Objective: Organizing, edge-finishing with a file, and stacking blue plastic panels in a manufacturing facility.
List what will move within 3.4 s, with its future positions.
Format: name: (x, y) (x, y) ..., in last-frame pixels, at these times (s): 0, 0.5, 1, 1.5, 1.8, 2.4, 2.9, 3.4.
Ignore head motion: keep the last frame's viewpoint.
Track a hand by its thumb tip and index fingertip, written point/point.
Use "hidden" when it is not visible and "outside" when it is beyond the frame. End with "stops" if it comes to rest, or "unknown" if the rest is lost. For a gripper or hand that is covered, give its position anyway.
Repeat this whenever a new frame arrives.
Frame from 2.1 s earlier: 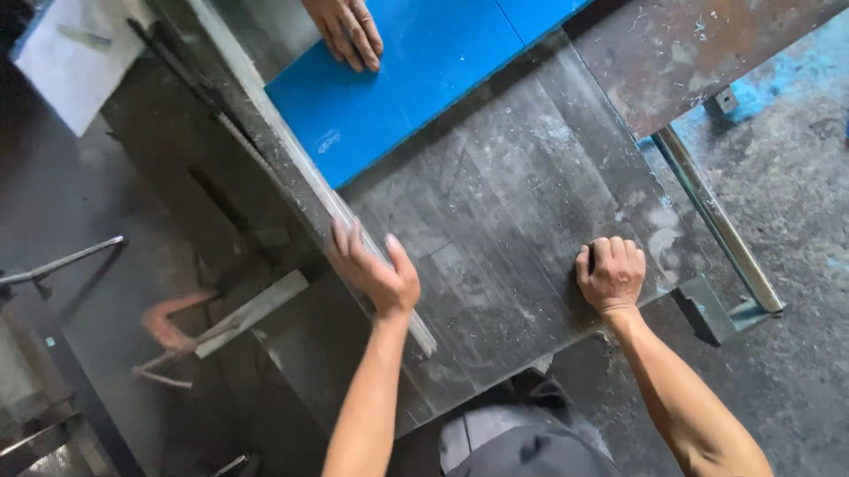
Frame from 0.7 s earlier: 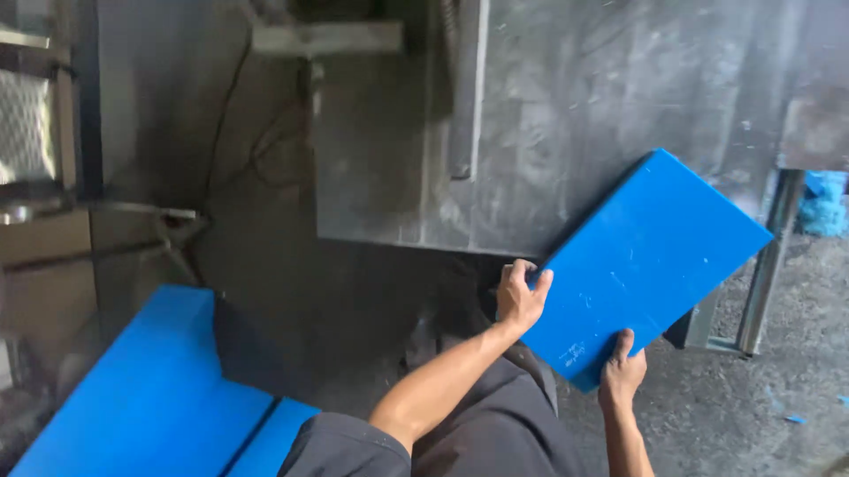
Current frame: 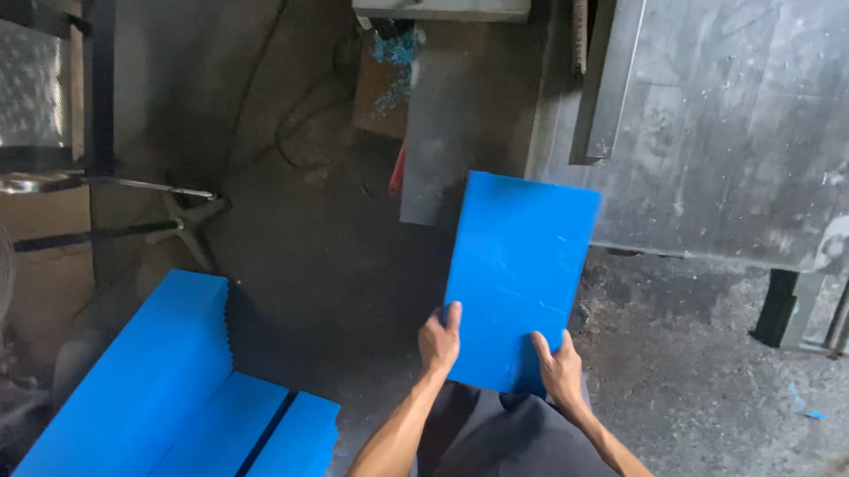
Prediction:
blue plastic panel: (517, 282) (464, 182) (466, 198) (511, 177) stops
left hand: (460, 303)/(451, 309) (436, 245)/(415, 221) (464, 249)/(447, 219) (548, 198)/(525, 177) (673, 89)/(639, 64) (700, 71)/(658, 73) (701, 65)/(661, 67) (708, 63)/(667, 62)
right hand: (543, 331)/(556, 328) (537, 299)/(543, 284) (644, 401)/(643, 403) (710, 346)/(708, 340) (805, 266)/(805, 264) (807, 231)/(834, 225) stops

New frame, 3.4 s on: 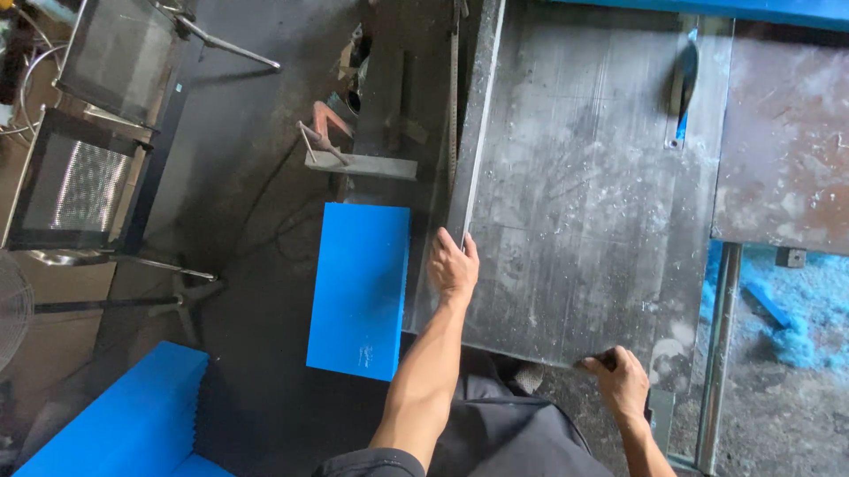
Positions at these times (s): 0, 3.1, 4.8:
left hand: (465, 234)/(441, 230) (470, 233)/(443, 229) (467, 213)/(442, 210)
right hand: (587, 360)/(606, 364) (608, 359)/(623, 359) unknown

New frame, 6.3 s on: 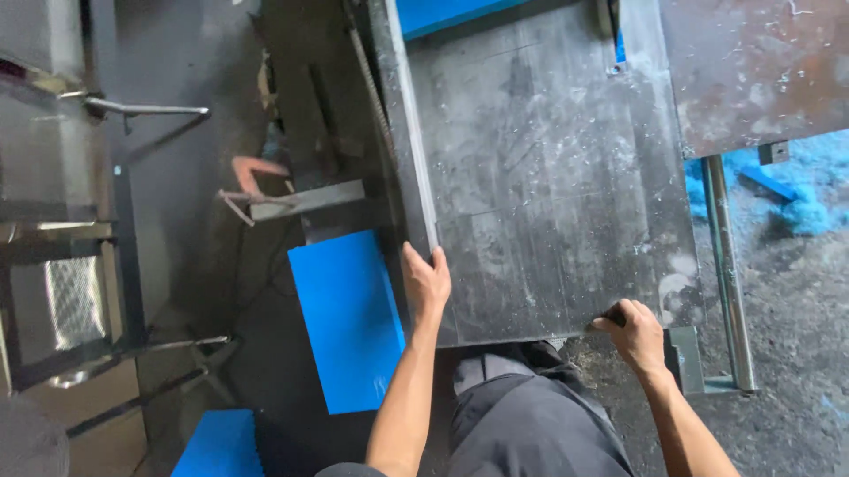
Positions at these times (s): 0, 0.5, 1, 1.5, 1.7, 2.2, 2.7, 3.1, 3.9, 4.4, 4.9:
blue plastic panel: (451, 13) (451, 13) (451, 13) (451, 13) (451, 13) (451, 13) outside outside outside (546, 146) (620, 332)
left hand: (436, 248)/(405, 243) (437, 239)/(406, 238) (436, 237)/(405, 235) (435, 172)/(415, 152) (457, 101)/(449, 85) (470, 80)/(455, 62) (481, 112)/(453, 79) (478, 128)/(451, 84) (479, 118)/(461, 109) (493, 167)/(487, 171) (551, 338)/(531, 337)
right hand: (596, 322)/(614, 319) (593, 326)/(612, 323) (591, 327)/(610, 324) (589, 327)/(608, 324) (582, 333)/(602, 329) (573, 335)/(591, 330) (569, 333)/(588, 328) (502, 136)/(515, 102) (523, 180)/(510, 116) (546, 279)/(559, 256) (665, 391)/(647, 397)

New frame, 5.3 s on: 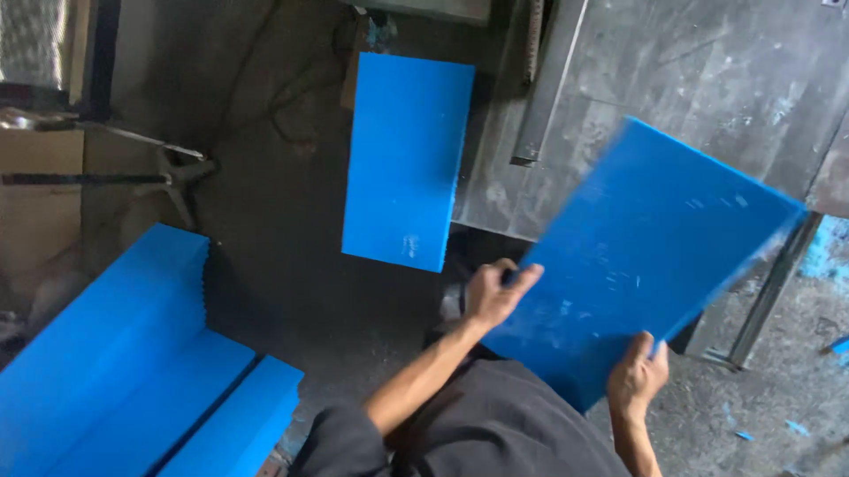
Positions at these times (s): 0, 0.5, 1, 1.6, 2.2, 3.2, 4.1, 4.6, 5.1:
blue plastic panel: (637, 265) (380, 193) (370, 175) (381, 186) (383, 165) (409, 182) stops
left hand: (539, 278)/(522, 284) (342, 200)/(346, 216) (324, 198)/(319, 204) (339, 190)/(350, 184) (337, 214)/(349, 209) (507, 269)/(514, 250) outside outside unknown
right hand: (651, 336)/(634, 346) (429, 227)/(440, 236) (424, 219)/(448, 214) (414, 224)/(453, 195) (421, 233)/(456, 209) (570, 410)/(578, 411) (614, 367)/(620, 361) (613, 365)/(618, 356) (599, 372)/(605, 366)

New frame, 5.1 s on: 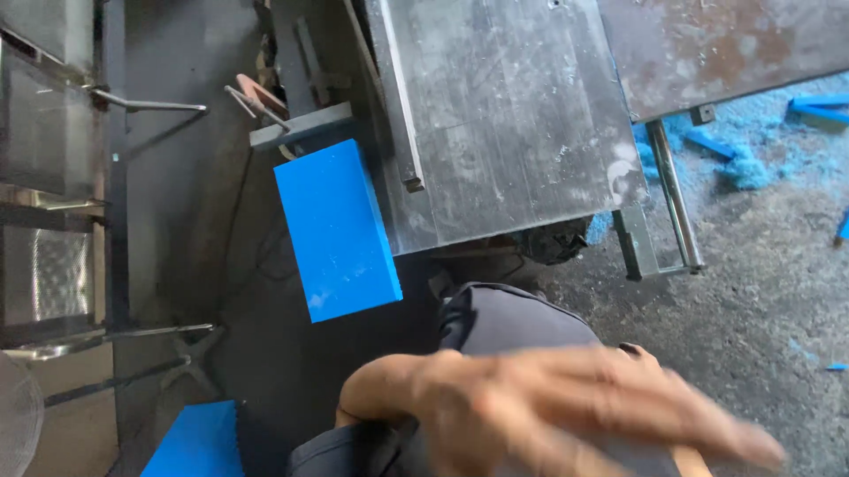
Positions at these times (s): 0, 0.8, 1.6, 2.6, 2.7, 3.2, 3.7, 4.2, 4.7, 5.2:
right hand: (615, 350)/(621, 345) (626, 329)/(627, 324) (563, 182)/(572, 191) (556, 187)/(568, 190) (556, 187)/(567, 190) (558, 190)/(569, 191) (557, 184)/(568, 187) (552, 183)/(563, 186) (552, 185)/(563, 188) (548, 175)/(558, 177)

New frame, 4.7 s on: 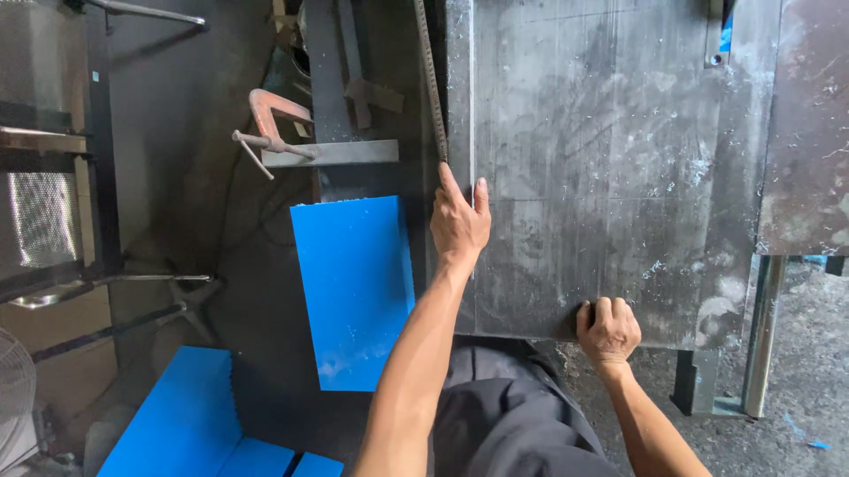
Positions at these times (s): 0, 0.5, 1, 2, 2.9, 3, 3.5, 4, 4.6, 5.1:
blue plastic panel: hidden hidden outside outside (608, 75) (607, 92) (605, 141) (619, 168) (651, 281) (654, 317)
flat metal file: (353, 64) (353, 64) (330, 34) (653, 277) (775, 241) (834, 146) (803, 188) (777, 222) (734, 292) (456, 185)
left hand: (482, 182)/(439, 163) (378, 97)/(377, 109) (353, 96)/(329, 94) (609, 315)/(598, 308) (561, 40)/(532, 16) (562, 64)/(531, 42) (560, 104)/(537, 83) (582, 119)/(558, 108) (562, 340)/(527, 330) (563, 382)/(557, 355)
right hand: (586, 303)/(598, 314) (585, 294)/(596, 303) (574, 292)/(586, 300) (622, 297)/(601, 289) (772, 277)/(769, 264) (837, 210)/(841, 189) outside (783, 254)/(801, 251) (721, 295)/(736, 277) (450, 221)/(461, 193)

